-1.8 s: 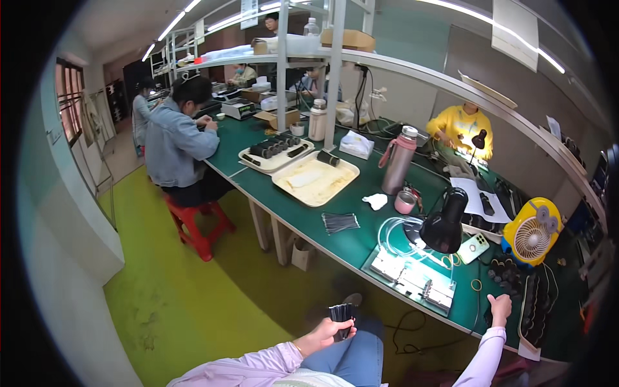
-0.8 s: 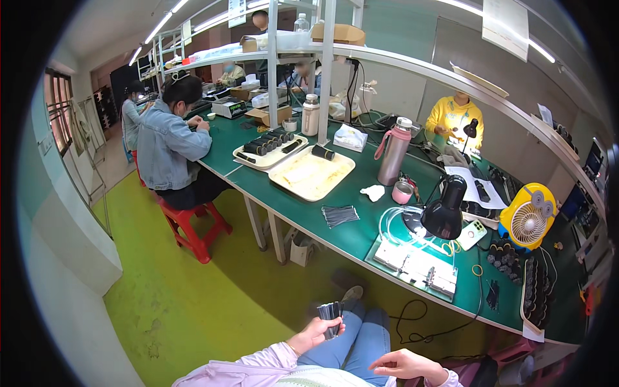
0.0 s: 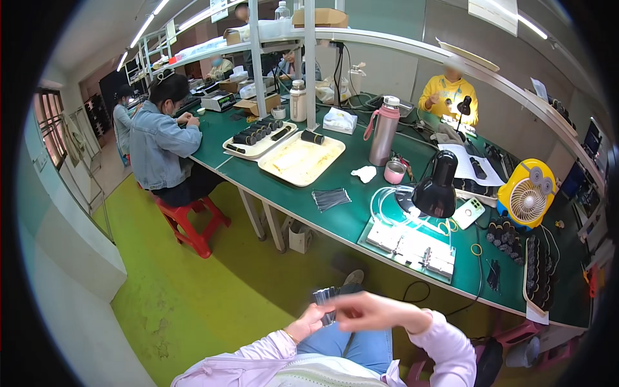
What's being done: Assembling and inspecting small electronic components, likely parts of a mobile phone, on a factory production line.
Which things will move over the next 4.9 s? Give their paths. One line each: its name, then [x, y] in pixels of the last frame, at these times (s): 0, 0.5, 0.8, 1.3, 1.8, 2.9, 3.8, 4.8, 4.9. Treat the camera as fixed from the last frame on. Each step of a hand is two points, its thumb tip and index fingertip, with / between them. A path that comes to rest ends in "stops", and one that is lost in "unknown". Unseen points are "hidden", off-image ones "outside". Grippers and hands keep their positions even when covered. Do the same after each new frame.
large bundle of short black wires: [326, 304] [329, 310] [337, 306] [352, 312] [347, 308] [354, 316] [350, 308] [368, 335] [367, 339]
left hand: [334, 304]/[336, 303] [340, 308]/[342, 308] [345, 308]/[347, 307] [359, 314]/[361, 315] [357, 313]/[357, 312] [360, 323]/[362, 322] [361, 315]/[362, 314] [374, 344]/[377, 339] [374, 347]/[376, 343]
right hand: [340, 327]/[322, 308] [344, 378]/[339, 373] outside [287, 372]/[265, 352] [365, 381]/[339, 370] [367, 324]/[371, 308] [368, 326]/[366, 315] [367, 324]/[354, 326] [371, 324]/[357, 328]

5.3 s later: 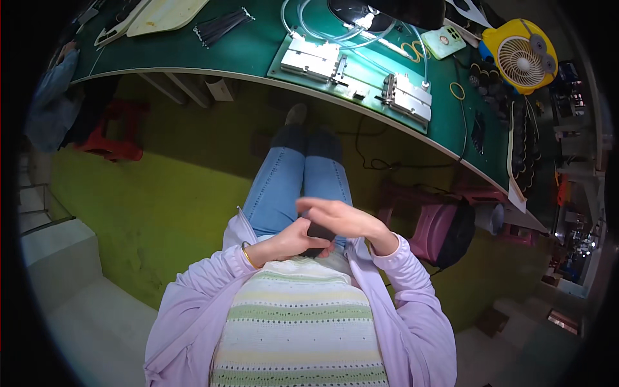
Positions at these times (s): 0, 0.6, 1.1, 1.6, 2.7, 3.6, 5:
large bundle of short black wires: [318, 236] [325, 218] [329, 151] [321, 158] [321, 168] [329, 154] [333, 127]
left hand: [329, 244]/[332, 242] [336, 233]/[338, 232] [349, 159]/[349, 156] [336, 165]/[337, 163] [334, 172]/[333, 170] [349, 161]/[351, 153] [353, 129]/[354, 125]
right hand: [310, 215]/[301, 204] [324, 186]/[316, 175] [379, 129]/[380, 128] [473, 120]/[476, 120] [486, 150]/[483, 145] [346, 143]/[342, 146] [361, 104]/[350, 108]

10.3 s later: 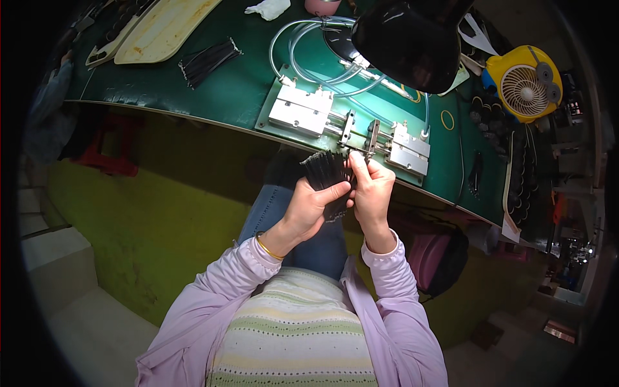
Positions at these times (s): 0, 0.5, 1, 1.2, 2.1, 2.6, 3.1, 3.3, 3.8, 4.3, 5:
large bundle of short black wires: [330, 183] [325, 184] [330, 177] [324, 182] [282, 244] [259, 239] [289, 264] stops
left hand: [347, 185]/[348, 174] [344, 188]/[345, 177] [349, 180]/[350, 169] [346, 186]/[348, 178] [296, 247]/[297, 241] [271, 239]/[272, 230] [299, 258]/[301, 248] [302, 258]/[303, 247] [303, 259]/[304, 250] [304, 260]/[305, 250] [303, 263]/[307, 257]
right hand: [355, 154]/[345, 166] [356, 158]/[343, 163] [357, 150]/[346, 160] [355, 154]/[350, 176] [298, 227]/[296, 243] [271, 222]/[269, 228] [308, 245]/[300, 255] stops

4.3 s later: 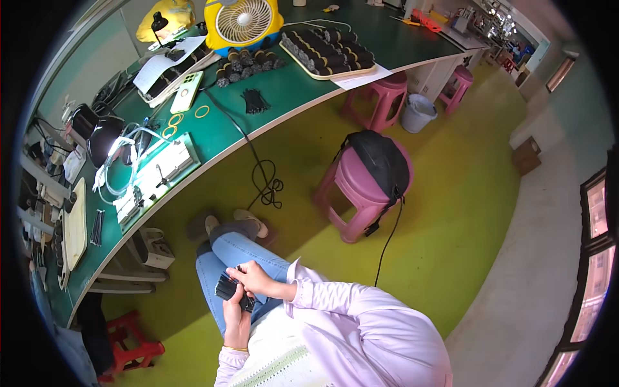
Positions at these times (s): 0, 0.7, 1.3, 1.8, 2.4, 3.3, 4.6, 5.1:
large bundle of short black wires: [234, 293] [237, 293] [233, 274] [217, 260] [221, 259] [208, 247] [210, 260] [211, 277]
small bunch of short black wires: hidden hidden hidden hidden hidden hidden [206, 250] [216, 192]
left hand: [239, 283]/[236, 277] [241, 286]/[242, 280] [238, 269]/[239, 267] [226, 252]/[226, 249] [229, 255]/[228, 251] [213, 239]/[212, 236] [213, 251]/[216, 249] [213, 269]/[217, 268]
right hand: [228, 269]/[235, 280] [231, 271]/[240, 282] [230, 254]/[237, 265] [211, 241]/[217, 251] [218, 241]/[222, 251] [201, 227]/[204, 233] [193, 247]/[182, 240] [198, 162]/[206, 178]

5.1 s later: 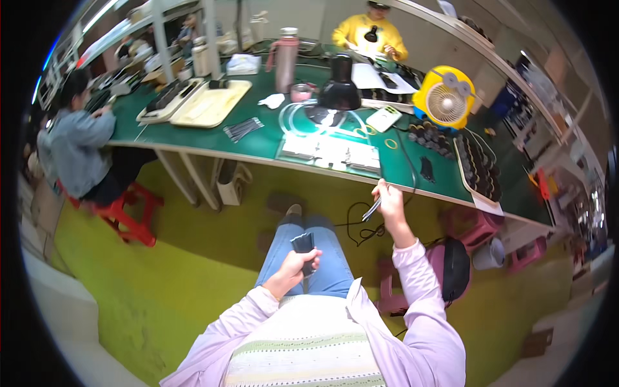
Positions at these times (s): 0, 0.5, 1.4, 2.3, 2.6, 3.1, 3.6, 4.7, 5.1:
large bundle of short black wires: [306, 253] [294, 239] [305, 256] [312, 265] [325, 262] [322, 261] [325, 272] [314, 270] [317, 274]
left hand: [315, 249]/[317, 251] [302, 235]/[305, 236] [311, 252]/[313, 253] [318, 259]/[321, 260] [332, 262]/[334, 266] [330, 262]/[332, 266] [335, 276]/[334, 276] [326, 272]/[324, 277] [327, 273]/[326, 278]
right hand: [381, 180]/[373, 193] [425, 162]/[436, 165] [385, 270]/[391, 268] [324, 257]/[321, 259] [333, 256]/[331, 262] [336, 250]/[329, 259] [322, 258]/[325, 270] [314, 263]/[318, 271] [313, 264]/[318, 270]

